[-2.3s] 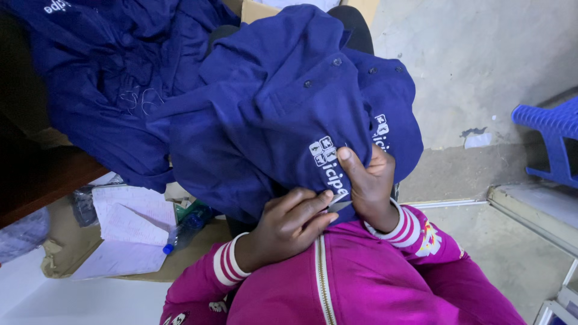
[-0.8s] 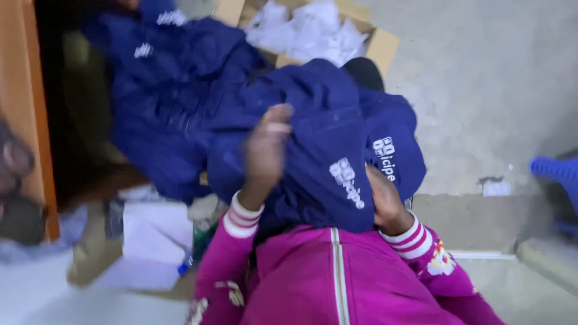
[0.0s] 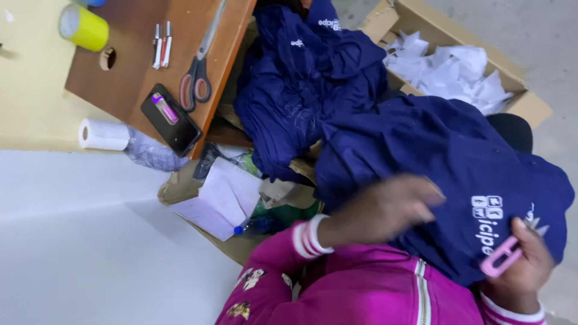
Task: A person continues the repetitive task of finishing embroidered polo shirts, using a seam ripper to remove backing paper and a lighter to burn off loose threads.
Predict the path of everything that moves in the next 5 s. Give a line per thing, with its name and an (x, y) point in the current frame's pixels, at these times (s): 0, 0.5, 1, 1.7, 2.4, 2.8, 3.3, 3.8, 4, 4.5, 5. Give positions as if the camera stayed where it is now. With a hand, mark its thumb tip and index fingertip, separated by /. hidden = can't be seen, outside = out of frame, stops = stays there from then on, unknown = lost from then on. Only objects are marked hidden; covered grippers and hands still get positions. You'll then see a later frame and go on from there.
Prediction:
pink thread snips: (511, 248) (475, 261) (474, 264) (472, 261) (462, 259) (460, 257) (462, 259) (467, 261) (472, 259) stops
purple lighter: (164, 108) (155, 97) (429, 236) (445, 203) (427, 208) (434, 200) hidden hidden hidden hidden (441, 196)
navy embroidered polo shirt: (433, 176) (400, 170) (399, 169) (404, 167) (396, 168) stops
left hand: (420, 218)/(431, 204) (152, 95)/(159, 96) (415, 239)/(417, 229) (431, 200)/(430, 221) (422, 199)/(420, 231) (430, 197)/(425, 219) (432, 194)/(425, 217) (438, 199)/(416, 220) (441, 205)/(415, 222) (444, 206)/(419, 223) (437, 195)/(413, 214)
right hand: (521, 227)/(519, 221) (479, 245)/(487, 226) (497, 247)/(478, 226) (495, 245)/(465, 218) (492, 243)/(466, 222) (483, 243)/(456, 216) (489, 245)/(459, 217) (500, 243)/(467, 218) (512, 239)/(473, 213) (518, 240)/(478, 216) (518, 240)/(476, 214)

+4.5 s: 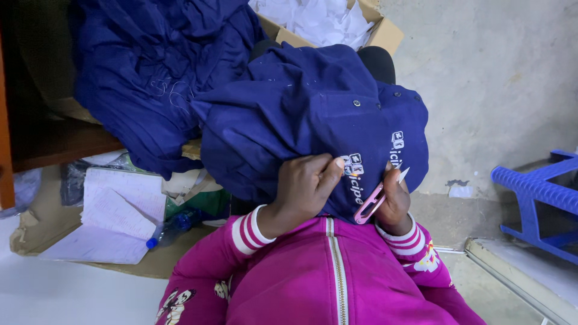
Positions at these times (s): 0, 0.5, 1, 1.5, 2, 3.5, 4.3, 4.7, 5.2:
pink thread snips: (377, 198) (378, 198) (379, 198) (380, 197) (382, 198) (369, 197) (376, 184) (375, 185) (365, 182)
purple lighter: hidden (334, 163) hidden hidden hidden (330, 116) outside outside outside
navy embroidered polo shirt: (294, 128) (294, 128) (293, 127) (295, 125) (296, 126) (285, 130) (304, 137) (295, 132) (293, 123)
left hand: (342, 164)/(324, 186) (333, 154)/(317, 178) (349, 169)/(329, 190) (350, 173)/(329, 193) (350, 178)/(328, 198) (353, 144)/(361, 137) outside outside (373, 209)/(371, 184)
right hand: (406, 170)/(373, 157) (406, 169)/(371, 156) (410, 168)/(377, 156) (411, 166)/(371, 159) (415, 168)/(370, 155) (366, 168)/(359, 153) (371, 164)/(364, 157) (366, 163)/(352, 158) (376, 161)/(361, 177)

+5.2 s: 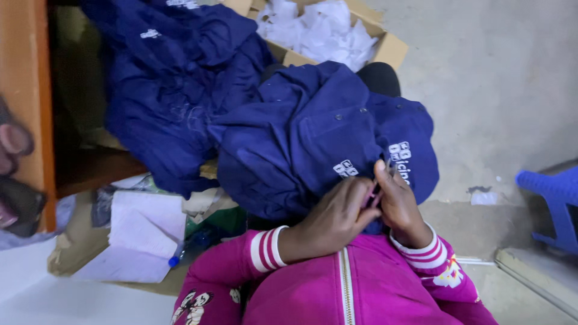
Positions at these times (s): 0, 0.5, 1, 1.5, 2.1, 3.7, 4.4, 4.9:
pink thread snips: (373, 192) (322, 162) (327, 169) (328, 171) (329, 170) hidden (169, 119) (101, 174)
navy embroidered polo shirt: (298, 140) (304, 142) (306, 137) (305, 136) (307, 134) (375, 160) (324, 145) (369, 77)
navy embroidered polo shirt: (167, 152) (167, 152) (167, 152) (167, 152) (167, 152) (167, 152) (152, 139) (145, 130)
left hand: (381, 219)/(377, 194) (313, 177)/(331, 156) (331, 184)/(341, 168) (331, 185)/(342, 169) (333, 183)/(343, 170) (320, 158)/(331, 131) (175, 119)/(170, 114) (191, 162)/(187, 159)
right hand: (383, 170)/(369, 187) (362, 168)/(353, 170) (366, 163)/(362, 173) (365, 165)/(362, 178) (360, 168)/(362, 175) (502, 235)/(505, 235) (367, 169)/(374, 140) (364, 175)/(339, 175)

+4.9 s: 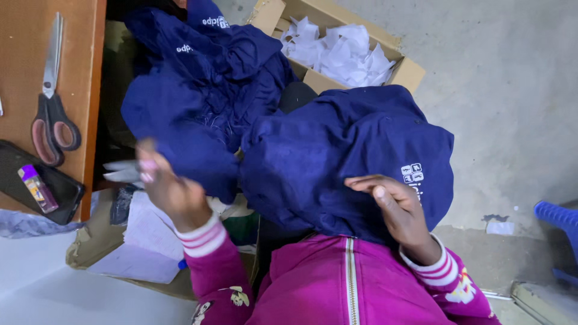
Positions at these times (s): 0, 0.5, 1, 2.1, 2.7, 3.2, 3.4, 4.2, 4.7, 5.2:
pink thread snips: (137, 172) (350, 205) (306, 227) (315, 209) (360, 236) (338, 205) (352, 192) (366, 205) stops
navy embroidered polo shirt: (181, 135) (322, 163) (360, 172) (361, 177) (356, 175) (362, 174) (363, 171) (366, 170) (368, 168) (364, 166)
left hand: (216, 168)/(213, 165) (353, 208)/(362, 210) (323, 210)/(332, 198) (308, 202)/(329, 181) (363, 237)/(377, 231) (353, 217)/(355, 187) (352, 207)/(356, 177) (366, 219)/(365, 204) stops
right hand: (379, 193)/(355, 191) (375, 180)/(375, 169) (418, 183)/(420, 179) (445, 200)/(446, 195) (384, 188)/(406, 155) (408, 174)/(407, 175) (392, 175)/(393, 177) (386, 181)/(389, 183) stops

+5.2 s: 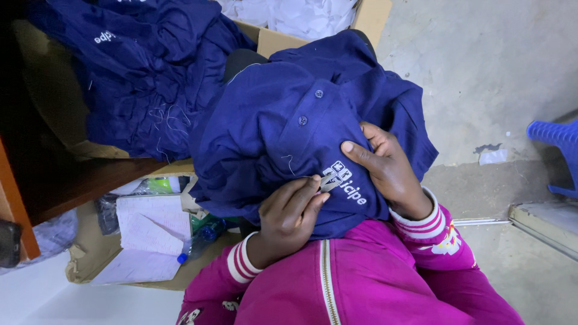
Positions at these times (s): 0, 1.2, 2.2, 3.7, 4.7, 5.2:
left hand: (327, 197)/(322, 185) (319, 189)/(318, 178) (312, 190)/(314, 178) (311, 187)/(315, 176) (311, 196)/(313, 185) (311, 196)/(315, 187)
right hand: (343, 148)/(344, 150) (343, 150)/(335, 142) (350, 147)/(337, 142) (347, 149)/(333, 142) (349, 146)/(335, 139) (349, 143)/(333, 136)

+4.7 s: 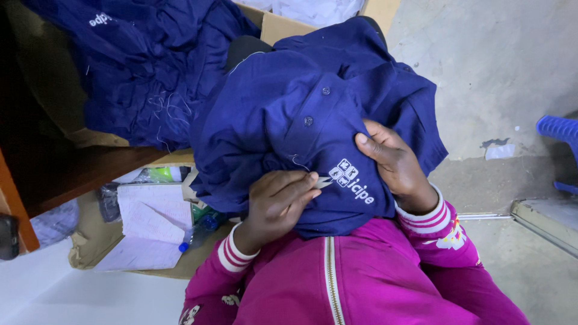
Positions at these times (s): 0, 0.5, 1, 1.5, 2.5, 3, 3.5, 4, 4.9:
pink thread snips: (319, 183) (321, 187) (325, 182) (321, 183) (322, 185) (325, 182) (323, 181) (323, 179) (314, 168)
left hand: (316, 195)/(318, 184) (316, 195)/(320, 186) (320, 191)/(324, 183) (319, 193)/(322, 181) (320, 197)/(321, 180) (320, 194)/(325, 180) (316, 190)/(321, 181) (314, 189)/(320, 180) (310, 183)/(329, 177)
right hand: (357, 143)/(342, 135) (357, 140)/(339, 131) (357, 140)/(340, 134) (356, 140)/(339, 132) (355, 143)/(338, 132) (355, 143)/(338, 133) (355, 144)/(338, 135) (352, 146)/(336, 133) (345, 149)/(335, 138)

